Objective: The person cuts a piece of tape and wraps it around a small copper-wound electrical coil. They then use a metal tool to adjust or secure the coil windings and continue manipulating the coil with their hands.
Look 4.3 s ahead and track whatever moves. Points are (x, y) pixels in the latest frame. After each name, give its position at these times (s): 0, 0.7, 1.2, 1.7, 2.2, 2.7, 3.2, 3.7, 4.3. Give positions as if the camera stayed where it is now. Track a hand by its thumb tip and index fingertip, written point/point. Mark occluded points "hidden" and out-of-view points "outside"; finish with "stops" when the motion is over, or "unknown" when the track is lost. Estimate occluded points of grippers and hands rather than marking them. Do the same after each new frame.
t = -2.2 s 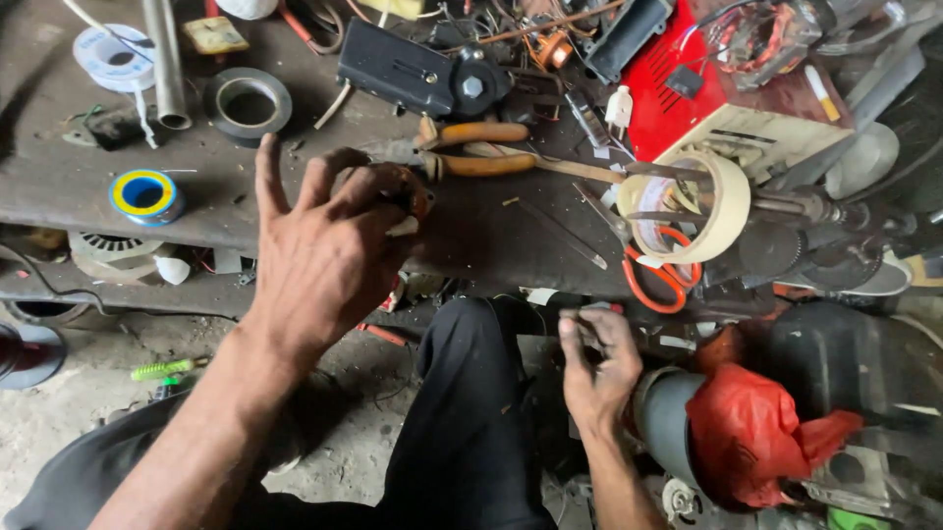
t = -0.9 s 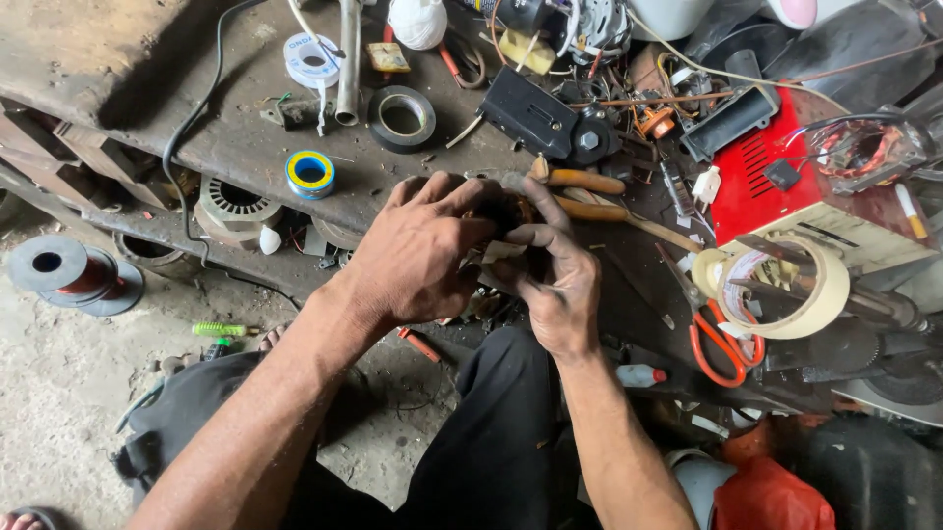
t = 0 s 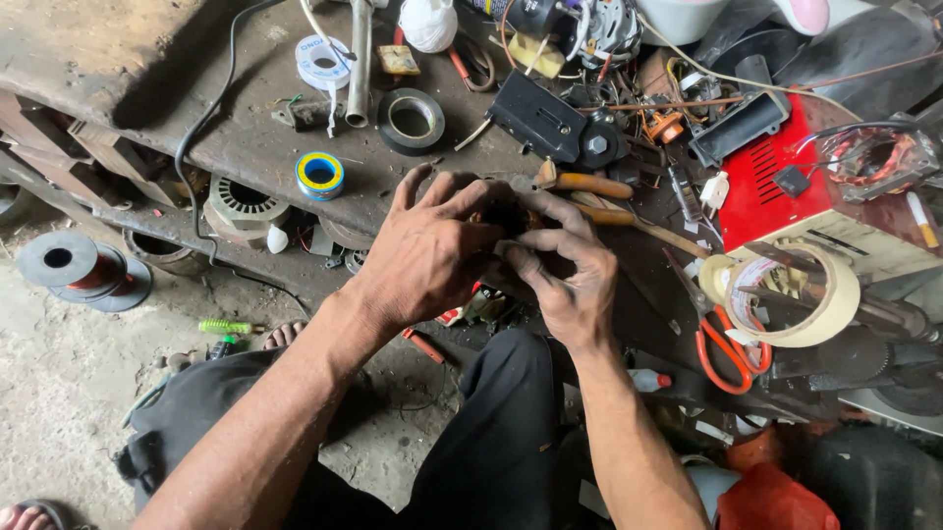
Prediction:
left hand: (500, 265)/(492, 254) (487, 213)/(483, 159) (488, 216)/(491, 189) (492, 244)/(508, 205) (513, 261)/(511, 236) (517, 261)/(503, 241) (408, 413)/(384, 316) (352, 347)/(346, 330) (335, 187)/(329, 170)
right hand: (501, 247)/(510, 244) (499, 244)/(505, 243) (490, 257)/(511, 238) (491, 261)/(503, 230) (514, 261)/(511, 241) (520, 270)/(525, 232) (615, 442)/(614, 422) (606, 285)/(604, 276) (575, 345)/(577, 334)

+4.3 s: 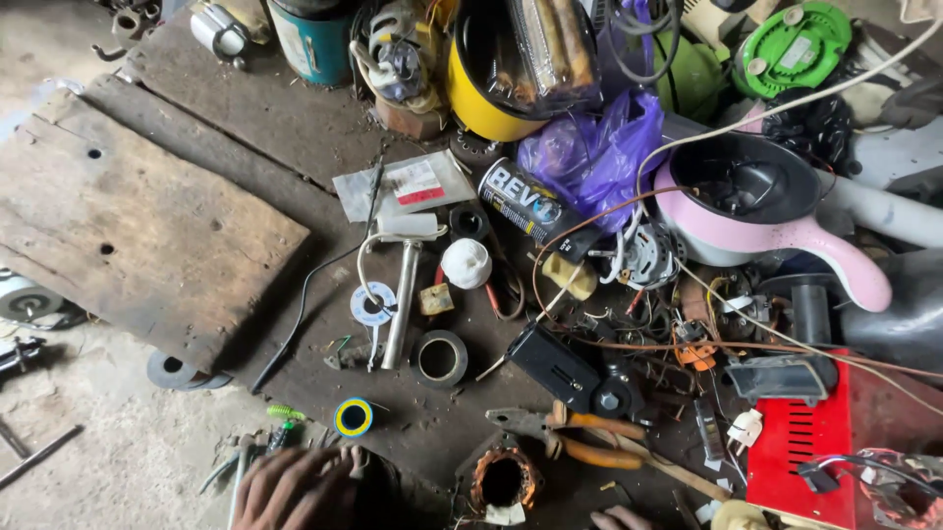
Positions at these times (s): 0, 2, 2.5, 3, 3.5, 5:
clear plastic bag of cable ties: (404, 185) (480, 118) outside outside outside outside
right hand: (583, 519)/(588, 505) (555, 162)/(528, 140) outside outside outside outside

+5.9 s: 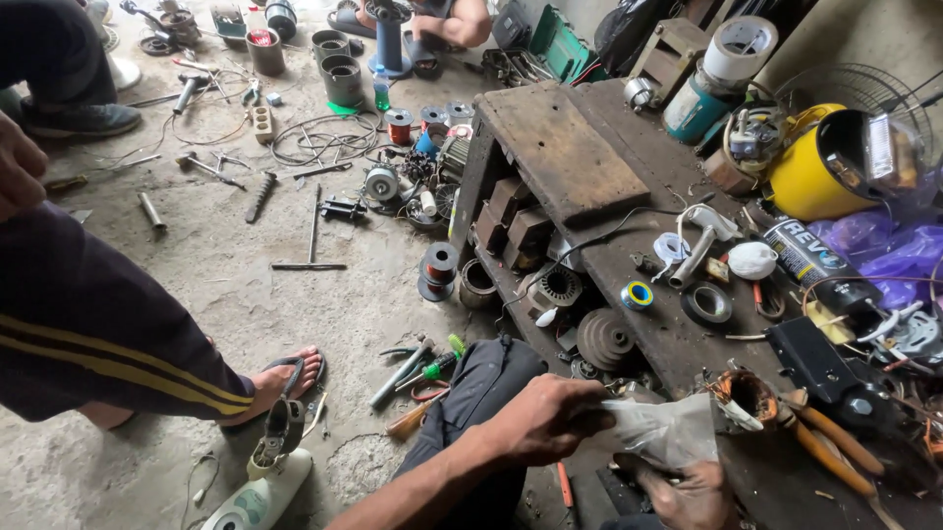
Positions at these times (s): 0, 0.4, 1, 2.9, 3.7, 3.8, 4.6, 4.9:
clear plastic bag of cable ties: (660, 431) (650, 454) (634, 455) (604, 192) stops
white cable tie: hidden hidden (717, 496) hidden hidden hidden (749, 429) (753, 428)
white cable tie: hidden hidden (722, 500) hidden hidden hidden (871, 516) (871, 516)
small bunch of white cable ties: hidden hidden (720, 501) hidden outside stops
left hand: (614, 420)/(605, 420) (585, 466)/(588, 446) (613, 479)/(591, 470) (732, 309)/(738, 293) (744, 472)/(792, 475) (758, 466)/(770, 461) (768, 312)/(763, 310) (749, 363)/(773, 381)
right hand: (621, 461)/(640, 456) (642, 493)/(654, 482) (754, 525)/(752, 529) unknown

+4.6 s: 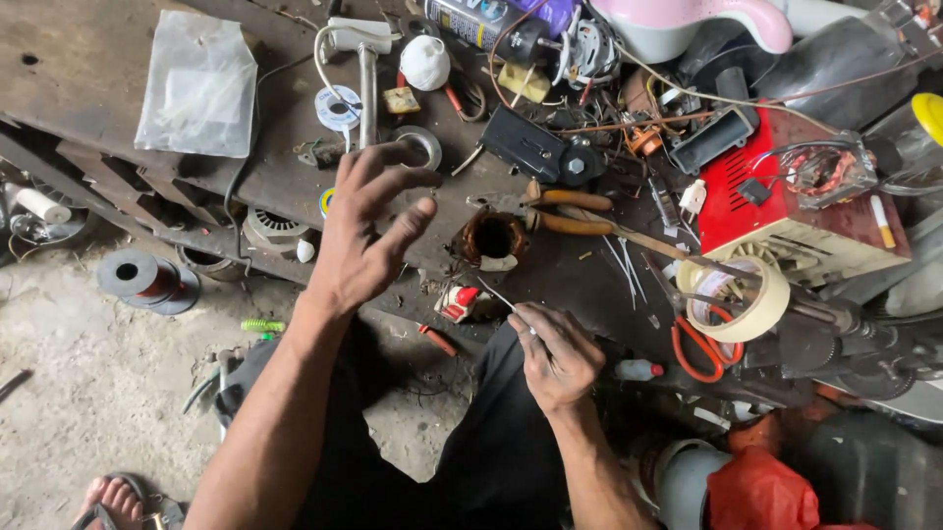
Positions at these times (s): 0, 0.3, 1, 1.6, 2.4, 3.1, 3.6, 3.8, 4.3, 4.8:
white cable tie: (501, 299) (503, 297) (495, 297) (500, 296) (512, 295) (510, 290) (514, 286) (511, 285) (505, 285) (500, 279)
left hand: (437, 201)/(439, 181) (465, 238)/(495, 236) (448, 263)/(475, 261) (432, 261)/(475, 259) (433, 266)/(491, 242) (480, 311)/(495, 250) (453, 304)/(459, 284) (449, 302)/(471, 273) (451, 290)/(469, 271) (511, 253)/(501, 237)
right hand: (512, 313)/(515, 308) (514, 319)/(517, 315) (499, 326)/(506, 316) (506, 319)/(514, 315) (520, 313)/(530, 312) (515, 301)/(526, 308) (527, 294)/(526, 300) (522, 291)/(518, 291) (514, 291)/(514, 298) (502, 281)/(499, 285)

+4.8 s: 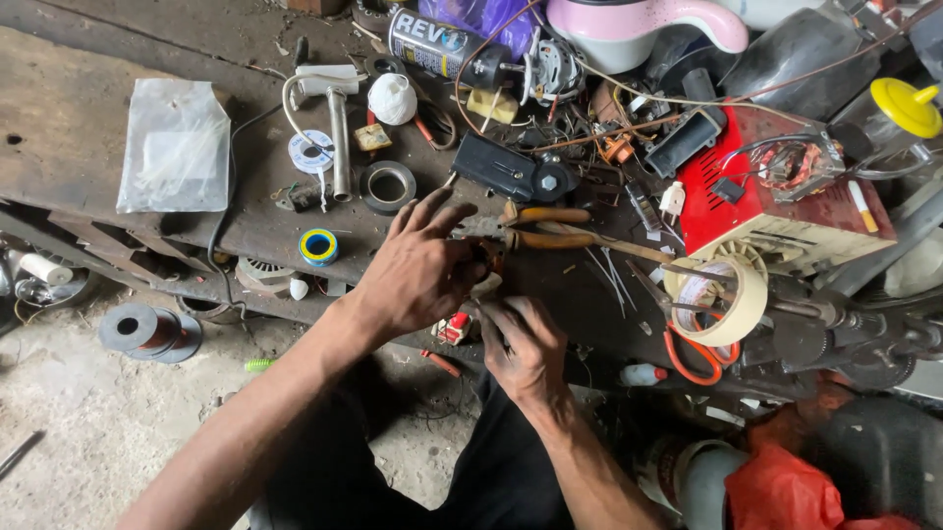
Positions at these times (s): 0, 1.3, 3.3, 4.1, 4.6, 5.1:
left hand: (486, 276)/(477, 259) (479, 292)/(481, 290) (452, 284)/(437, 269) (462, 314)/(461, 305) stops
right hand: (481, 304)/(479, 308) (486, 299)/(500, 293) unknown

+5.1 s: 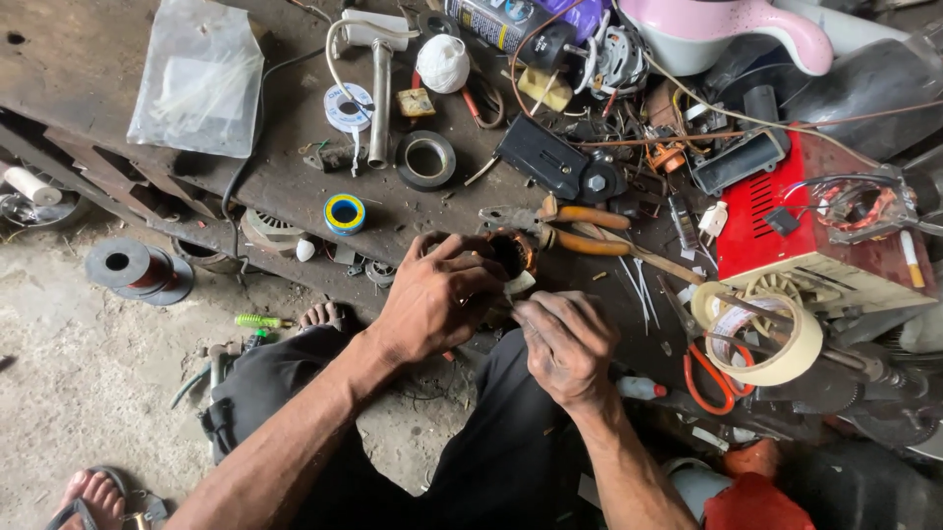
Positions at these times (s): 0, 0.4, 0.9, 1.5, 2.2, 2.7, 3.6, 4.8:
white cable tie: (629, 277) (629, 277) (629, 277) (645, 261) (560, 325) (547, 303) (536, 324) (544, 317)
left hand: (491, 299)/(494, 298) (490, 298)/(491, 300) (510, 308)/(509, 281) (515, 304)/(502, 278) (511, 334)/(510, 259) (461, 238)/(463, 223) (503, 252)/(493, 260) (524, 275)/(510, 280)
right hand: (522, 304)/(514, 309) (515, 275)/(515, 283) (565, 290)/(573, 272) (655, 272)/(654, 269) (579, 330)/(585, 325) (571, 316)/(573, 312) (546, 336)/(554, 336) (529, 315)/(536, 312)

